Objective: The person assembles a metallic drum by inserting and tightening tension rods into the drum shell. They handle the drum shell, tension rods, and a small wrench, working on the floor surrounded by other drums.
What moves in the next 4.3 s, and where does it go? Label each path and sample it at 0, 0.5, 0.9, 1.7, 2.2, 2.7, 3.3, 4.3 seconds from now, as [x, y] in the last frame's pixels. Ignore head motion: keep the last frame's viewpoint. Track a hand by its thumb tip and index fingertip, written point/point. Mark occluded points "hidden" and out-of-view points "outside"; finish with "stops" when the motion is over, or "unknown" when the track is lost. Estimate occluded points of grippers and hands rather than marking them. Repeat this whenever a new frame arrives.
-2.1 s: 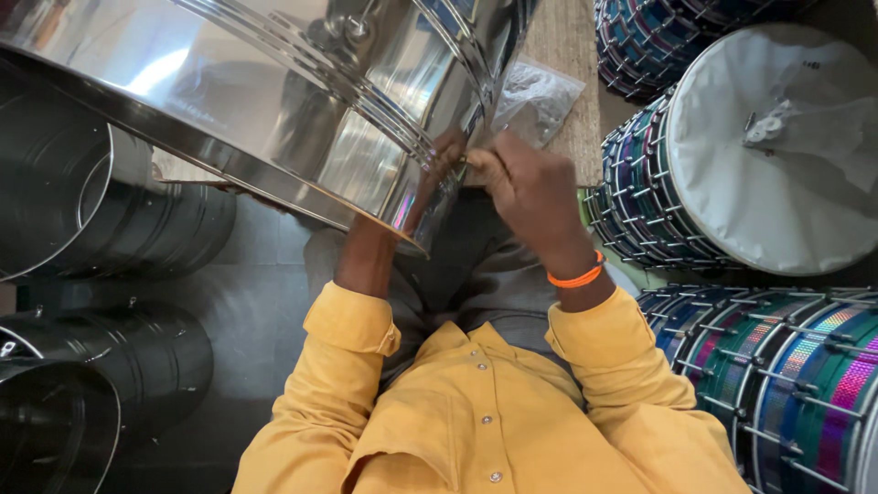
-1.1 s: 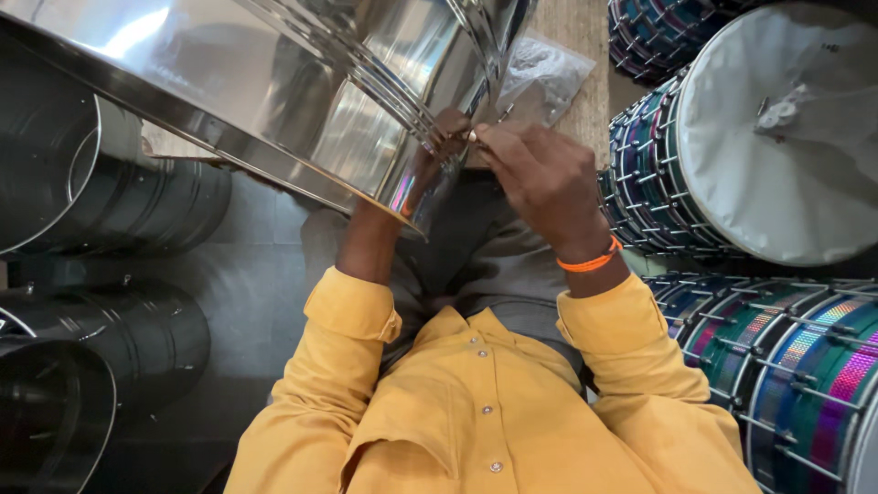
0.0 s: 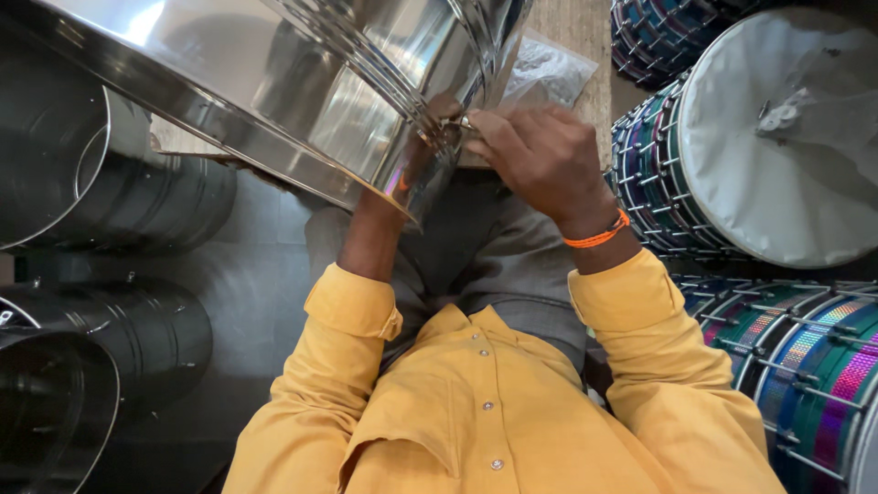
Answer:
shiny steel drum shell: [288, 69] [286, 75] [294, 68] [335, 67] [296, 79] [248, 118] [258, 173] [258, 173]
small chrome tension lug: hidden hidden hidden hidden hidden [499, 203] [473, 234] [424, 279]
clear plastic bag of hardware: [550, 74] [550, 74] [550, 74] [586, 77] [574, 67] [537, 81] stops
left hand: [441, 134]/[448, 112] [442, 124]/[455, 108] [451, 154]/[449, 136] [403, 185]/[399, 161] [406, 230]/[385, 187] [369, 283]/[349, 261] [365, 312]/[347, 288] [422, 294]/[413, 276]
right hand: [469, 140]/[479, 112] [471, 131]/[481, 109] [492, 125]/[492, 109] [544, 132]/[529, 114] [541, 119]/[540, 109] [519, 203]/[512, 193] [483, 239]/[478, 219] [442, 279]/[439, 271]

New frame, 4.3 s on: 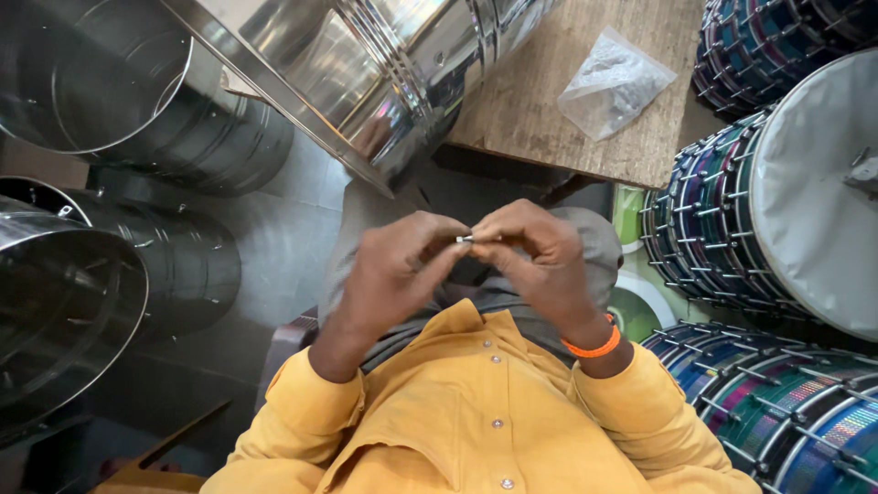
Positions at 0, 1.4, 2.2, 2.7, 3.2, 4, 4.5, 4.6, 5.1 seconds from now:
shiny steel drum shell: [364, 55] [364, 55] [393, 50] [397, 21] outside outside outside outside outside
small chrome tension lug: [468, 239] [508, 204] [507, 97] [497, 110] [492, 127] [495, 126] [491, 132] [492, 131] [500, 129]
left hand: [463, 250]/[460, 231] [396, 232]/[397, 213] [462, 97]/[467, 81] [490, 119]/[498, 105] [490, 130]/[496, 121] [467, 132]/[484, 112] [485, 138]/[508, 119] [459, 131]/[487, 108] [485, 139]/[496, 109]
right hand: [484, 246]/[484, 237] [516, 214]/[520, 194] [515, 109]/[523, 91] [503, 123]/[505, 102] [500, 137]/[504, 119] [504, 138]/[507, 117] [501, 146]/[501, 119] [503, 144]/[501, 118] [506, 139]/[508, 124]

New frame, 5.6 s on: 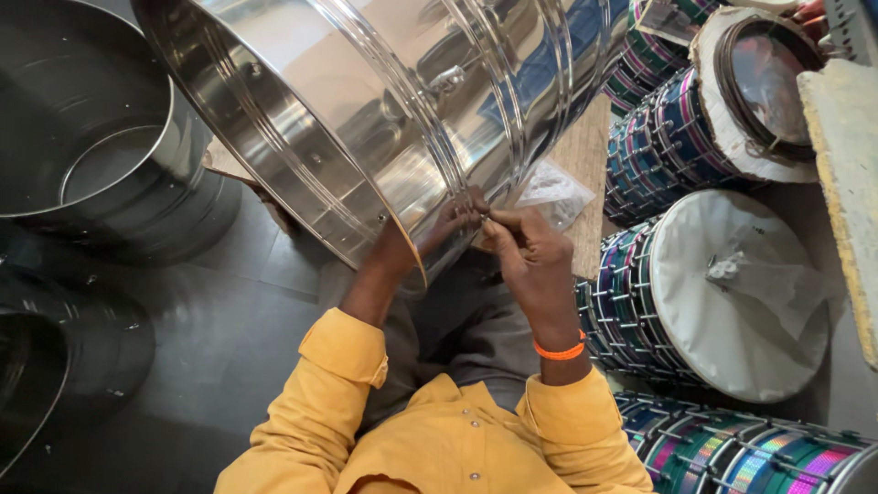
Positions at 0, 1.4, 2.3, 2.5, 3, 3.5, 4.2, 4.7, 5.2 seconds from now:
shiny steel drum shell: [384, 99] [376, 88] [396, 39] [381, 50] [381, 69] [378, 76] [372, 89] [376, 87] [379, 96]
small chrome tension lug: [487, 218] [485, 188] [482, 196] [484, 198] [486, 206] [487, 204] [490, 210] stops
left hand: [466, 219]/[475, 205] [456, 199]/[483, 179] [468, 194]/[474, 179] [466, 197]/[476, 184] [456, 195]/[476, 181] [452, 191]/[475, 186] [465, 211]/[480, 197] [474, 206]/[486, 183] [469, 214]/[477, 195]
right hand: [492, 224]/[495, 217] [491, 205]/[495, 203] [492, 198]/[496, 210] [492, 197]/[498, 219] [489, 203]/[495, 224] [488, 204]/[493, 221] [490, 208]/[490, 220] [497, 209]/[491, 226] [497, 214]/[507, 208]

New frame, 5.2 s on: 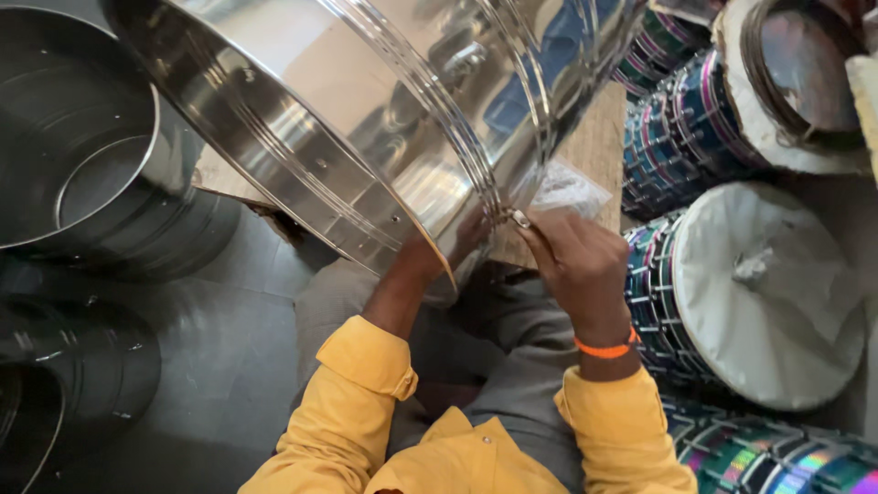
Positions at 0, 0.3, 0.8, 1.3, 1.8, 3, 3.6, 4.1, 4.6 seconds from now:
shiny steel drum shell: [377, 103] [368, 100] [366, 111] [371, 117] [371, 119] [384, 139] [402, 121] [397, 113] [407, 121]
small chrome tension lug: [519, 218] [518, 203] [520, 212] [516, 212] [519, 216] [509, 197] stops
clear plastic bag of hardware: [571, 192] [571, 192] [571, 192] [571, 192] [571, 192] [571, 192] [587, 180] [576, 180] [587, 184]
left hand: [487, 218]/[494, 196] [485, 209]/[497, 190] [492, 210]/[502, 191] [495, 211]/[507, 192] [493, 221]/[505, 199] [472, 186]/[479, 151] [474, 183]/[477, 149] stops
right hand: [521, 227]/[533, 219] [522, 216]/[528, 224] [529, 211]/[525, 224] [526, 215]/[534, 220] [523, 224]/[533, 209] [573, 231]/[568, 226] [560, 215]/[573, 191] [553, 221]/[571, 188] [561, 207]/[569, 196]

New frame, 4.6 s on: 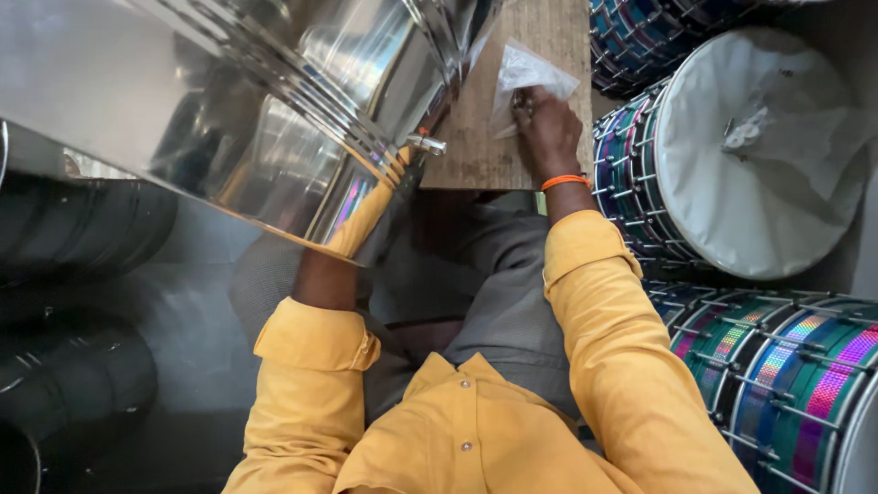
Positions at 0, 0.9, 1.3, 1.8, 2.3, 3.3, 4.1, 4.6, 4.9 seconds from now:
shiny steel drum shell: [254, 93] [204, 65] [274, 71] [274, 71] [274, 71] [216, 101] [225, 94] [190, 87] [280, 114]
small chrome tension lug: hidden [512, 101] [547, 130] [461, 278] [425, 292] [436, 149] [432, 155] [479, 138] [489, 159]
clear plastic bag of hardware: [532, 82] [526, 86] [593, 134] stops
left hand: [388, 145]/[375, 99] [316, 150]/[307, 118] [296, 298]/[297, 287] [450, 306]/[432, 284] [415, 296]/[406, 279] [320, 242]/[314, 224] [272, 249]/[291, 213] [358, 237]/[345, 197] [354, 224]/[343, 187]
right hand: [516, 111]/[522, 93] [511, 95]/[526, 97] [551, 139]/[550, 123] [470, 286]/[461, 263] [452, 300]/[457, 278] [456, 158]/[459, 151] [446, 159]/[453, 156] [490, 144]/[493, 129] [502, 169]/[506, 154]

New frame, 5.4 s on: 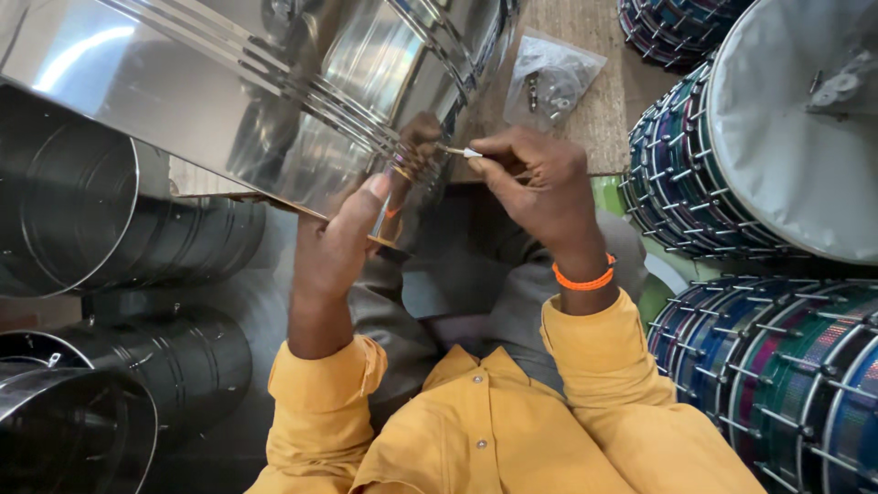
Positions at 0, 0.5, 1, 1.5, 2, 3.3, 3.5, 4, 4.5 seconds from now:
shiny steel drum shell: [268, 89] [282, 76] [289, 61] [287, 56] [281, 65] [274, 49] [275, 50] [278, 42] [268, 42]
left hand: [378, 185]/[385, 173] [351, 175]/[363, 163] [367, 173]/[361, 154] [394, 176]/[377, 147] [421, 179]/[440, 155] [424, 168]/[434, 142] [430, 157]/[443, 146] [444, 157]/[445, 157] [432, 162]/[439, 151]
right hand: [477, 160]/[480, 146] [467, 165]/[472, 150] [468, 170]/[468, 156] [469, 171]/[471, 155] [464, 172]/[466, 158] [463, 168]/[462, 152] stops

